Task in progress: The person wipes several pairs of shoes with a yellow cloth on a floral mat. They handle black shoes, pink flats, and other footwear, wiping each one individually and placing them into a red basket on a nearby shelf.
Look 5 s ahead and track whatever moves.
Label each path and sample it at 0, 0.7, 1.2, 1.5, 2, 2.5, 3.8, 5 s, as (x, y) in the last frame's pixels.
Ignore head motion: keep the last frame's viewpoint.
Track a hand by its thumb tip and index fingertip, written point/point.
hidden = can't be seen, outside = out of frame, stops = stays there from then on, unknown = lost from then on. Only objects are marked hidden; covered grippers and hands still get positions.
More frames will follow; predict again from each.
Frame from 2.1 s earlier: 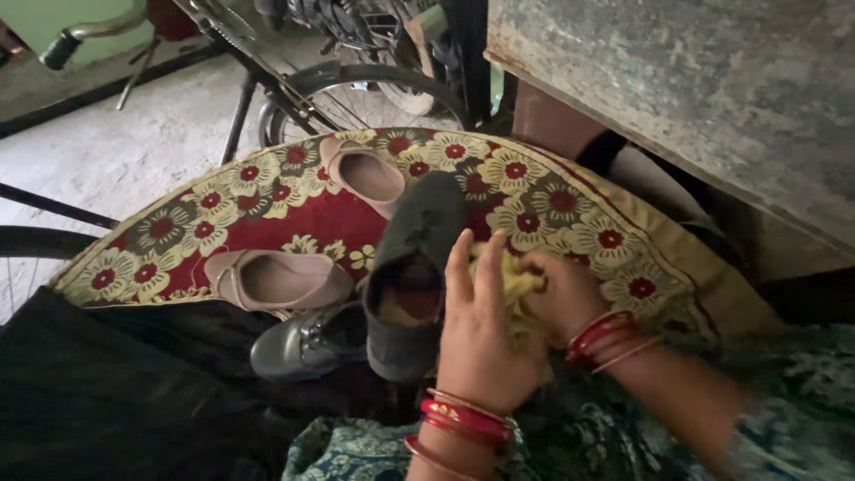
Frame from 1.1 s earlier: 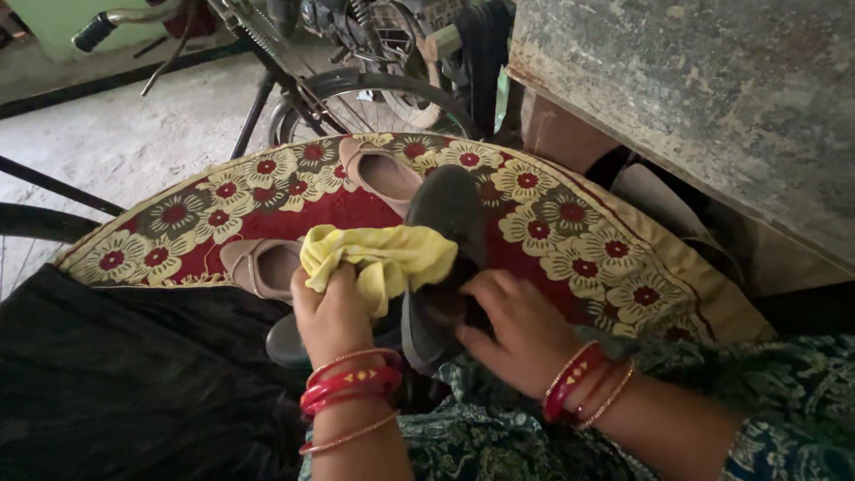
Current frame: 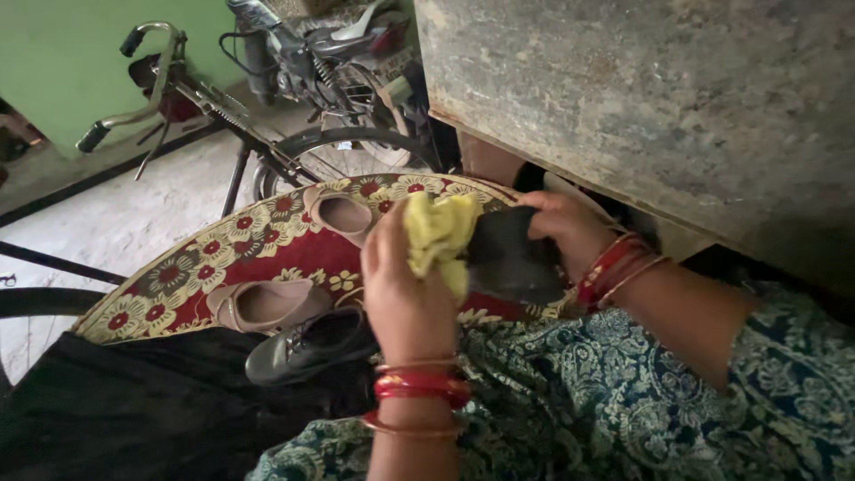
yellow cloth: (441, 234) (393, 264) (458, 226) (441, 246) (452, 225) (425, 247) (437, 270) (444, 276)
large black lace-up shoe: (510, 254) (489, 257) (509, 243) (507, 255) (503, 234) (507, 247) (498, 254) (510, 265)
left hand: (422, 260)/(403, 205) (408, 271)/(405, 245) (475, 259)/(458, 221) (450, 258)/(436, 232) (480, 267)/(463, 235) (420, 264)/(394, 245) (452, 281)/(430, 267) (459, 311)/(447, 267)
right hand: (531, 234)/(507, 221) (518, 238)/(523, 206) (531, 229)/(526, 221) (534, 226)/(534, 227) (517, 241)/(514, 228) (539, 263)/(516, 210) (518, 278)/(517, 183) (534, 273)/(518, 231)

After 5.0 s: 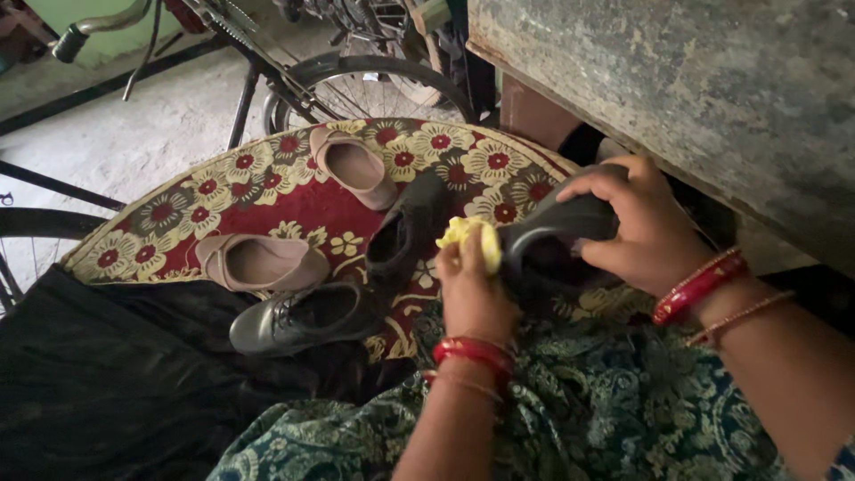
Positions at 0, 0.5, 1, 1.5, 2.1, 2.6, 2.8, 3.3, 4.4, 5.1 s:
yellow cloth: (472, 240) (570, 173) (451, 278) (437, 231) (420, 228) (430, 264) (496, 265) (516, 222) (610, 209) (501, 246)
large black lace-up shoe: (561, 240) (474, 274) (550, 247) (534, 244) (528, 239) (504, 244) (512, 232) (471, 197) (496, 226) (550, 220)
left hand: (487, 282)/(476, 230) (569, 216)/(570, 173) (448, 267)/(438, 254) (448, 235)/(418, 218) (433, 217)/(400, 210) (421, 239)/(394, 251) (484, 243)/(450, 241) (559, 236)/(502, 199) (643, 235)/(592, 173) (489, 229)/(474, 207)
right hand: (585, 248)/(572, 195) (575, 249)/(579, 150) (580, 238)/(582, 189) (613, 204)/(607, 191) (604, 231)/(580, 212) (598, 236)/(571, 241) (571, 235)/(536, 260) (548, 219)/(534, 213) (599, 214)/(576, 212) (554, 266)/(564, 211)

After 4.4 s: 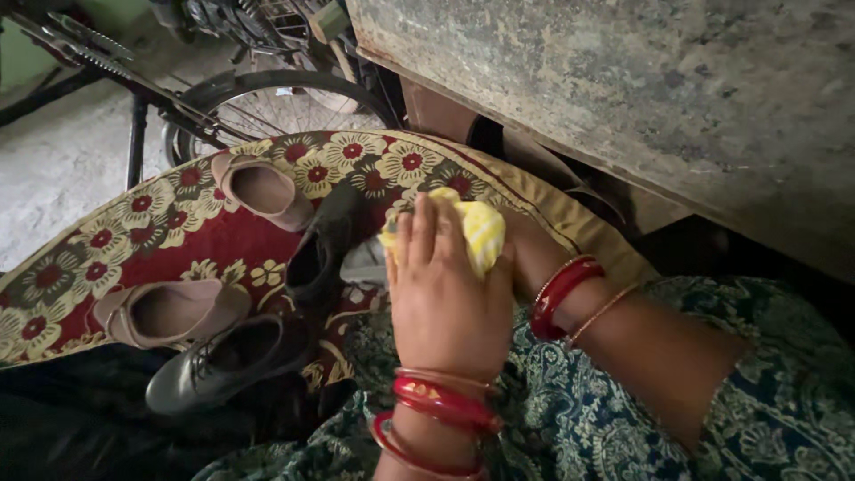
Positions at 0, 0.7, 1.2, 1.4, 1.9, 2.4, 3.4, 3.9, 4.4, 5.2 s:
yellow cloth: (461, 230) (387, 276) (341, 243) (421, 198) (391, 265) (403, 228) (376, 237) (435, 174) (381, 236) (292, 270)
large black lace-up shoe: (371, 261) (423, 244) (416, 211) (453, 224) (449, 230) (453, 213) (448, 212) (471, 189) (461, 217) (401, 240)
left hand: (496, 249)/(436, 198) (367, 264)/(353, 241) (332, 233)/(269, 196) (450, 209)/(415, 147) (386, 248)/(369, 243) (407, 228)/(397, 201) (385, 240)/(376, 221) (472, 190)/(451, 155) (402, 259)/(372, 241) (331, 274)/(297, 284)
right hand: (465, 229)/(449, 228) (430, 292)/(440, 228) (448, 241)/(463, 158) (422, 252)/(423, 162) (498, 210)/(439, 174) (448, 229)/(456, 150) (451, 218)/(476, 131) (463, 197)/(487, 133) (480, 195)/(510, 154) (461, 218)/(464, 196)

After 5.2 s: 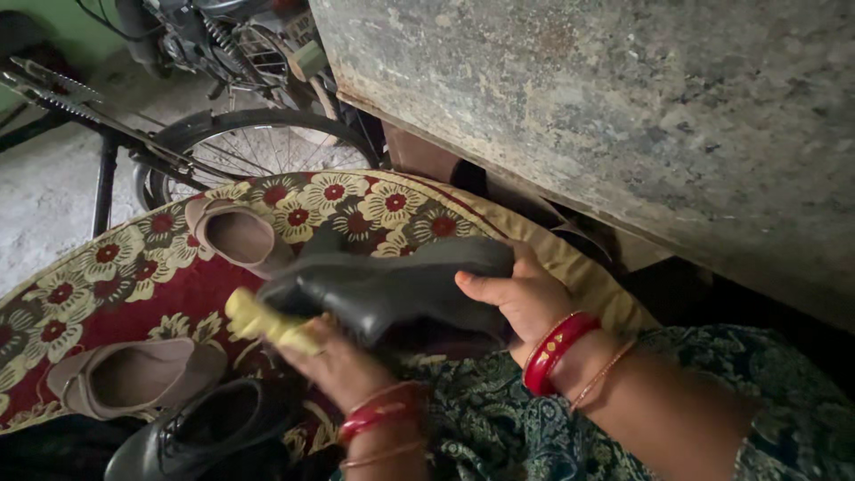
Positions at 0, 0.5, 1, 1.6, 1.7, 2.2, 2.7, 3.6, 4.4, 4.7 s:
yellow cloth: (267, 323) (238, 302) (325, 331) hidden hidden hidden hidden hidden hidden hidden
large black lace-up shoe: (394, 294) (391, 292) (387, 283) (422, 281) (482, 240) hidden hidden hidden hidden hidden
left hand: (313, 328)/(272, 337) (233, 306)/(234, 315) (345, 314)/(303, 327) (388, 283)/(337, 221) (404, 255)/(359, 172) unknown
right hand: (461, 271)/(462, 245) (468, 270)/(458, 256) (476, 262)/(462, 262) (521, 278)/(517, 201) (574, 332)/(552, 120) unknown

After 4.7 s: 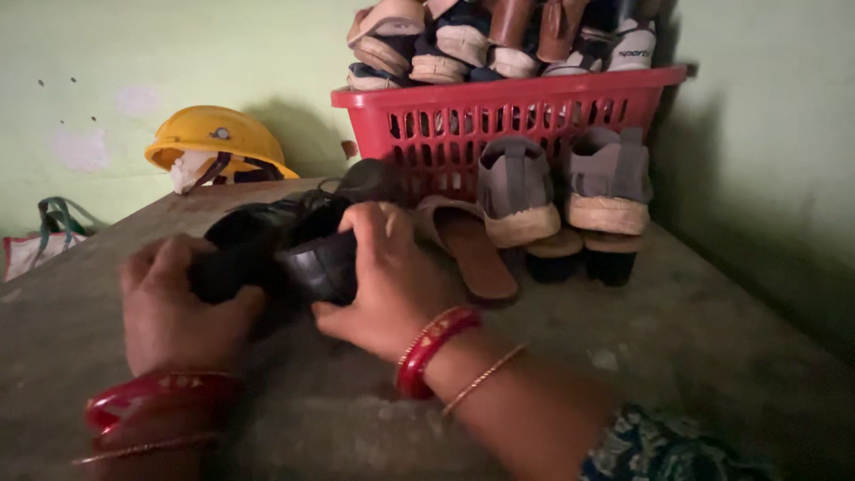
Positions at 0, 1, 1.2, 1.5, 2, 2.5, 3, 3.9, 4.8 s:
large black lace-up shoe: (334, 240) (333, 245) (312, 241) (312, 241) (312, 241) hidden hidden hidden hidden
large black lace-up shoe: (243, 254) (262, 267) (226, 255) (226, 255) (226, 255) hidden hidden hidden hidden
left hand: (250, 293)/(209, 255) (228, 254)/(190, 223) (187, 236)/(160, 206) outside/(18, 82) outside unknown
right hand: (318, 305)/(350, 221) (325, 259)/(379, 192) (373, 199)/(397, 165) (382, 47)/(371, 55) unknown

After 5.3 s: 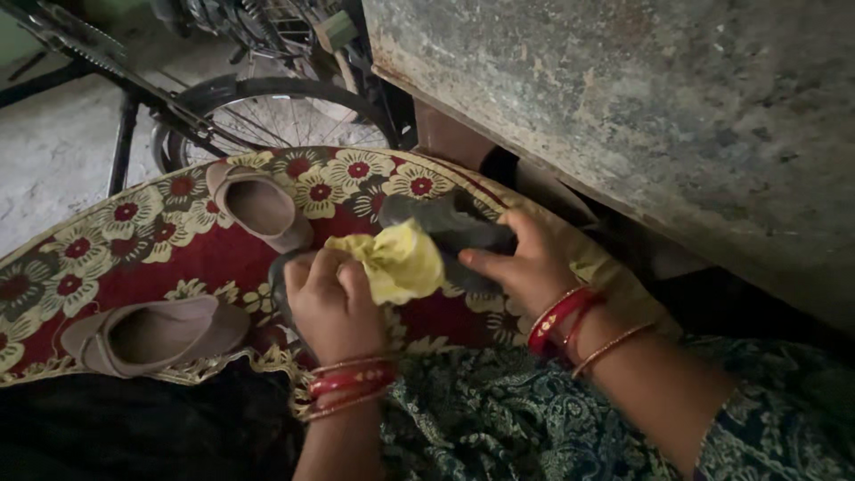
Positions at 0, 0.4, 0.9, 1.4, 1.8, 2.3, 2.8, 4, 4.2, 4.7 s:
yellow cloth: (391, 262) (409, 233) (433, 253) (362, 261) (415, 268) (494, 216) (396, 276) (398, 233) (312, 244) (325, 271)
small black lace-up shoe: (452, 240) (462, 284) (433, 240) (444, 258) (469, 256) (462, 274) (452, 298) (469, 266) (433, 268) (423, 259)
left hand: (351, 261)/(352, 251) (399, 249)/(394, 227) (490, 271)/(487, 231) (363, 257)/(355, 250) (410, 274)/(406, 268) (506, 249)/(471, 219) (392, 284)/(391, 277) (380, 239)/(364, 232) (300, 255)/(308, 247) (324, 277)/(297, 272)
right hand: (468, 253)/(485, 239) (458, 289)/(461, 259) (481, 246)/(464, 220) (474, 241)/(479, 221) (472, 236)/(481, 229) (468, 277)/(449, 242) (465, 319)/(418, 219) (515, 273)/(492, 224) (513, 274)/(486, 219) (475, 267)/(466, 257)

